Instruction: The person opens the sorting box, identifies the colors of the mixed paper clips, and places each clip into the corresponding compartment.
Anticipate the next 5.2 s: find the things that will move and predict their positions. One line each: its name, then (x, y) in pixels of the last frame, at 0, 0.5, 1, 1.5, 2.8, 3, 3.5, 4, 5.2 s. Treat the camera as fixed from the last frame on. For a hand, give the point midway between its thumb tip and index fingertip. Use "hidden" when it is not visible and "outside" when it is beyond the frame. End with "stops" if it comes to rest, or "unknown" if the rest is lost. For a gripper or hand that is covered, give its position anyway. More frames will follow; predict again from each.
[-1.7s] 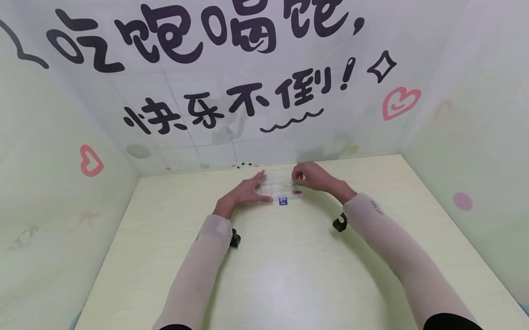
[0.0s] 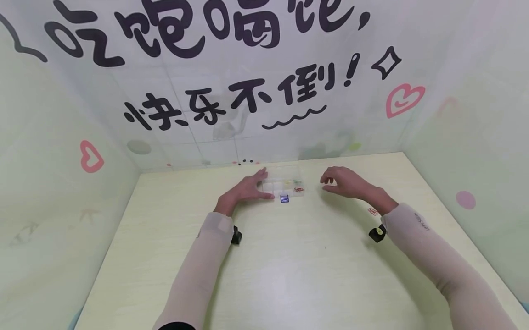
pink paper clip: (374, 211) (374, 211) (374, 211) (374, 211) (371, 210) (368, 208) (362, 200) (346, 193) (296, 186)
right hand: (315, 186) (338, 191) (355, 200) (367, 210) (363, 211) (362, 211) (357, 202) (339, 194) (291, 187)

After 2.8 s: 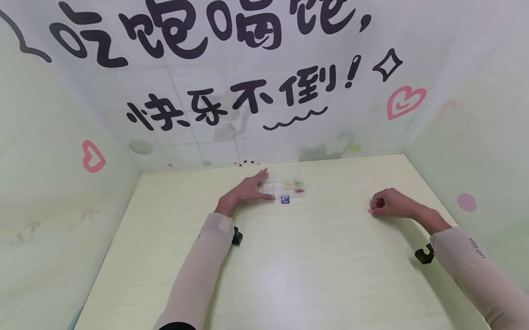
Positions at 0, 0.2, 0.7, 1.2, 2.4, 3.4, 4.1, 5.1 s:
pink paper clip: (371, 211) (369, 209) (363, 201) (346, 194) (297, 187) hidden hidden hidden
right hand: (364, 212) (362, 212) (358, 203) (340, 195) (292, 187) (288, 185) (314, 186) (353, 200)

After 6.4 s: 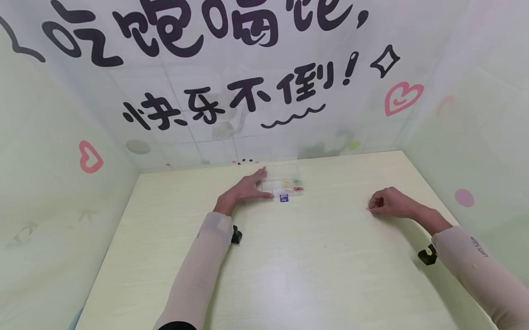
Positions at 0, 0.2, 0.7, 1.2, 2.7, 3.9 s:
pink paper clip: (369, 209) (369, 209) (367, 211) (357, 200) (304, 185) hidden
right hand: (363, 211) (362, 211) (362, 211) (352, 202) (299, 186) unknown

